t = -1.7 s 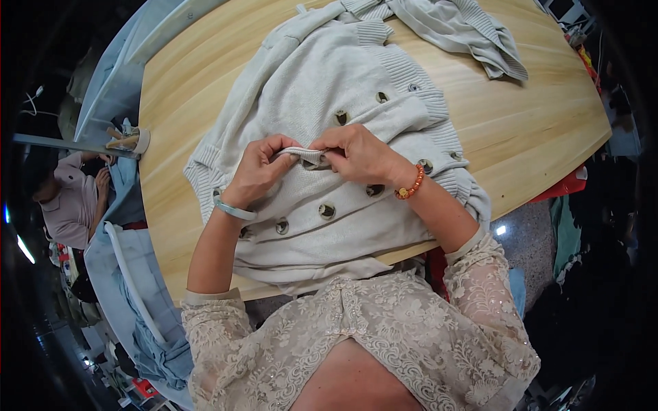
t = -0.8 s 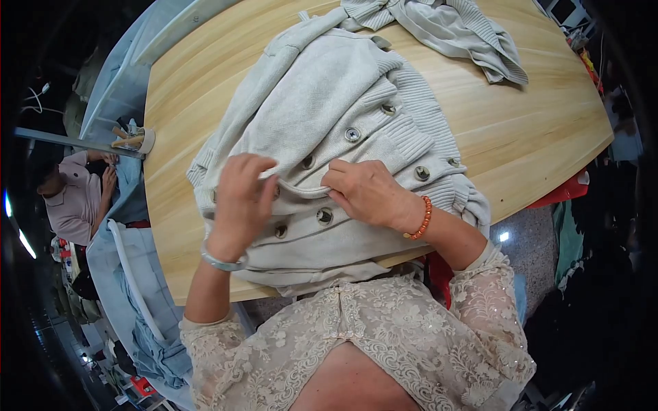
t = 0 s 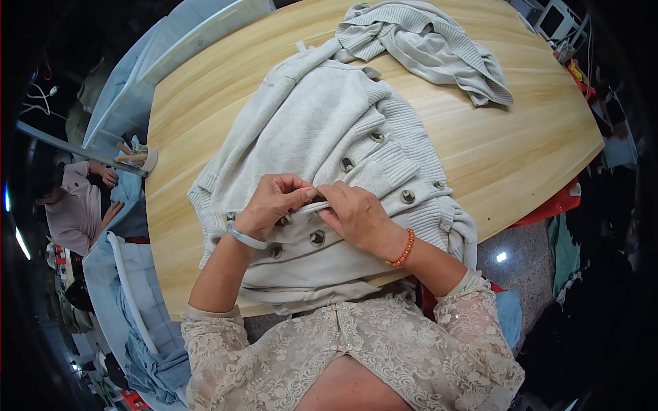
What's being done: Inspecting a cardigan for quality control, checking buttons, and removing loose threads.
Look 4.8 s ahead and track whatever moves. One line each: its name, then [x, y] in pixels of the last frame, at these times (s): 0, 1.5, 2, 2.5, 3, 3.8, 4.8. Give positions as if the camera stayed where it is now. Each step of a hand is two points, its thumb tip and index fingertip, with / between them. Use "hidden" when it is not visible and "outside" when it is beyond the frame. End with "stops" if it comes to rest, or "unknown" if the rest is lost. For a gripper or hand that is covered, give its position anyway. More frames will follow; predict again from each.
light grey buttoned cardigan: [308, 154] [314, 161] [313, 150] [302, 152] [315, 157] [318, 163] [317, 152]
left hand: [313, 192]/[314, 192] [300, 200]/[299, 193] [353, 174]/[349, 171] [361, 199]/[366, 182] [335, 195]/[345, 191] [331, 208]/[342, 195] [359, 177]/[357, 177]
right hand: [323, 215]/[325, 194] [367, 198]/[369, 190] [369, 194]/[366, 186] [370, 198]/[368, 178] [370, 196]/[357, 187] [363, 222]/[366, 214] [373, 201]/[371, 183]

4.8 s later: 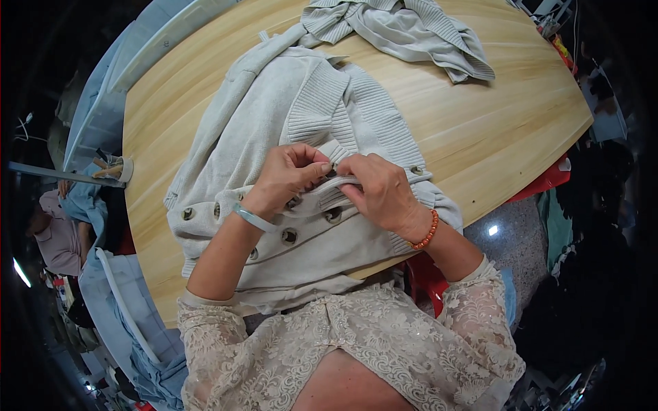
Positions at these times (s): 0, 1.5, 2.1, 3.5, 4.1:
light grey buttoned cardigan: [283, 144] [288, 157] [249, 172] [477, 179] hidden
left hand: [330, 166]/[328, 166] [326, 187]/[328, 180] [314, 215]/[299, 174] [440, 232]/[463, 174] [226, 196]/[220, 167]
right hand: [346, 190]/[342, 171] [337, 192]/[342, 193] [373, 165]/[377, 151] [514, 143]/[522, 76] [391, 162]/[378, 122]

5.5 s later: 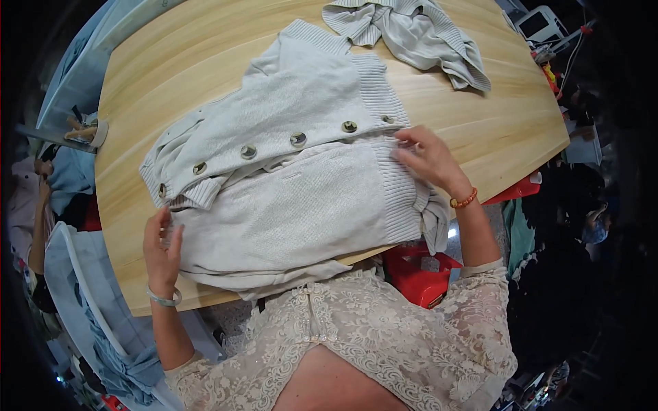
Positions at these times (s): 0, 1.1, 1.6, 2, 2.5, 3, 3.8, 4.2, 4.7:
light grey buttoned cardigan: [298, 164] [264, 195] [241, 205] [250, 194] [267, 177] [309, 153] [310, 156] [289, 172] [280, 175]
left hand: [180, 231]/[167, 206] [201, 233]/[189, 205] [189, 228]/[184, 220] [194, 242]/[191, 235] [178, 193]/[176, 188] [188, 209]/[190, 208] [185, 217]/[190, 215] [181, 212]/[185, 209] [215, 177]/[212, 165]
right hand: [400, 154]/[399, 134] [503, 126]/[493, 111] [263, 188]/[240, 174] [210, 241]/[209, 235] [213, 238]/[206, 227] [213, 222]/[203, 206] [212, 224]/[206, 211] [223, 226]/[222, 216] [238, 212]/[233, 205]

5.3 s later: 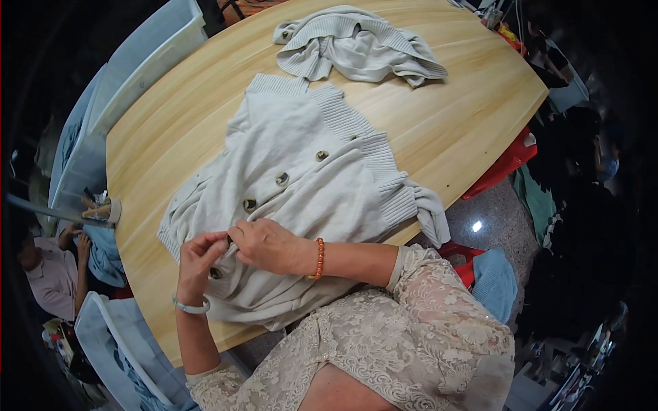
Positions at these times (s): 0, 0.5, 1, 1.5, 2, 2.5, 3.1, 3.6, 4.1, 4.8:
light grey buttoned cardigan: [293, 200] [282, 203] [274, 219] [280, 200] [293, 189] [293, 194] [274, 210] [274, 213] [276, 195] [263, 201]
left hand: [224, 244]/[226, 235] [227, 246]/[233, 235] [222, 250]/[212, 249] [256, 215]/[253, 210] [251, 205]/[253, 206] [252, 230]/[257, 221] [257, 224]/[263, 217] [258, 226]/[257, 222] [281, 194]/[281, 182] [304, 176]/[304, 175]
right hand: [242, 252]/[237, 235] [255, 235]/[242, 232] [266, 228]/[266, 223] [276, 220]/[277, 216] [270, 222]/[261, 202] [274, 224]/[273, 217] [284, 215]/[273, 214] [282, 220]/[277, 212] [312, 189]/[305, 182] [316, 188]/[303, 171]

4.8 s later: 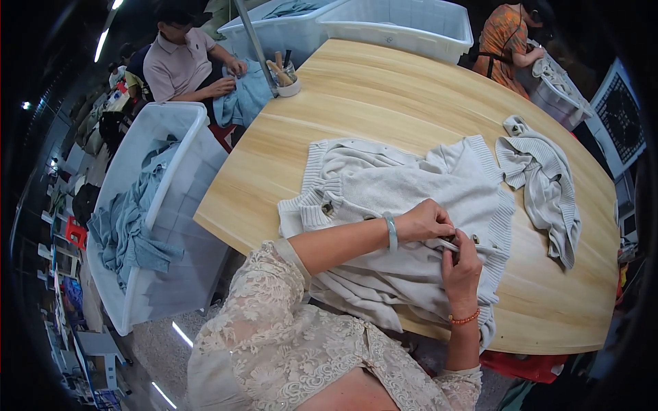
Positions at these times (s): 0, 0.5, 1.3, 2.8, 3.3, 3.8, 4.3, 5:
light grey buttoned cardigan: [411, 216] [428, 235] [407, 240] [446, 235] [457, 235] [444, 239] [441, 239] [440, 231]
left hand: [451, 234]/[449, 233] [429, 230]/[436, 228] [446, 230]/[427, 215] [466, 235]/[465, 234] [461, 248]/[467, 239] [448, 242]/[453, 240] [454, 244]/[457, 246] [488, 257]/[494, 250]
right hand: [449, 249]/[457, 231] [449, 248]/[447, 233] [478, 254]/[482, 250] [463, 253]/[469, 246] [458, 253]/[470, 245] [458, 257]/[459, 245] [468, 264]/[468, 254] [482, 281]/[484, 278]

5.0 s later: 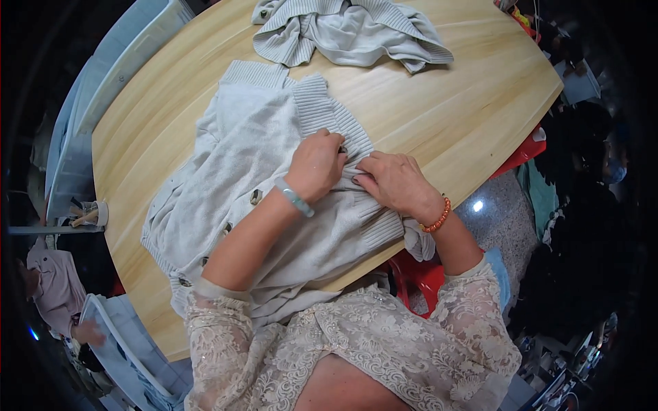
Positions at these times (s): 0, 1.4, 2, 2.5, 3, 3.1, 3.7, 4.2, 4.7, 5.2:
light grey buttoned cardigan: [272, 190] [283, 187] [280, 195] [254, 214] [257, 218] [265, 215] [284, 178] [469, 338] [171, 21] hidden
left hand: [343, 153]/[343, 141] [333, 169]/[340, 164] [339, 174]/[341, 167] [342, 188]/[333, 168] [228, 240]/[215, 224] [220, 242]/[212, 232] [361, 259]/[294, 206] [499, 389]/[552, 321] unknown
right hand: [363, 178]/[364, 171] [363, 173]/[347, 164] [354, 174]/[347, 176] [352, 176]/[350, 180] [370, 179]/[357, 171] [368, 173]/[352, 171] [337, 209]/[309, 149] [486, 159]/[484, 117] [391, 89]/[381, 72] [331, 189]/[314, 156]

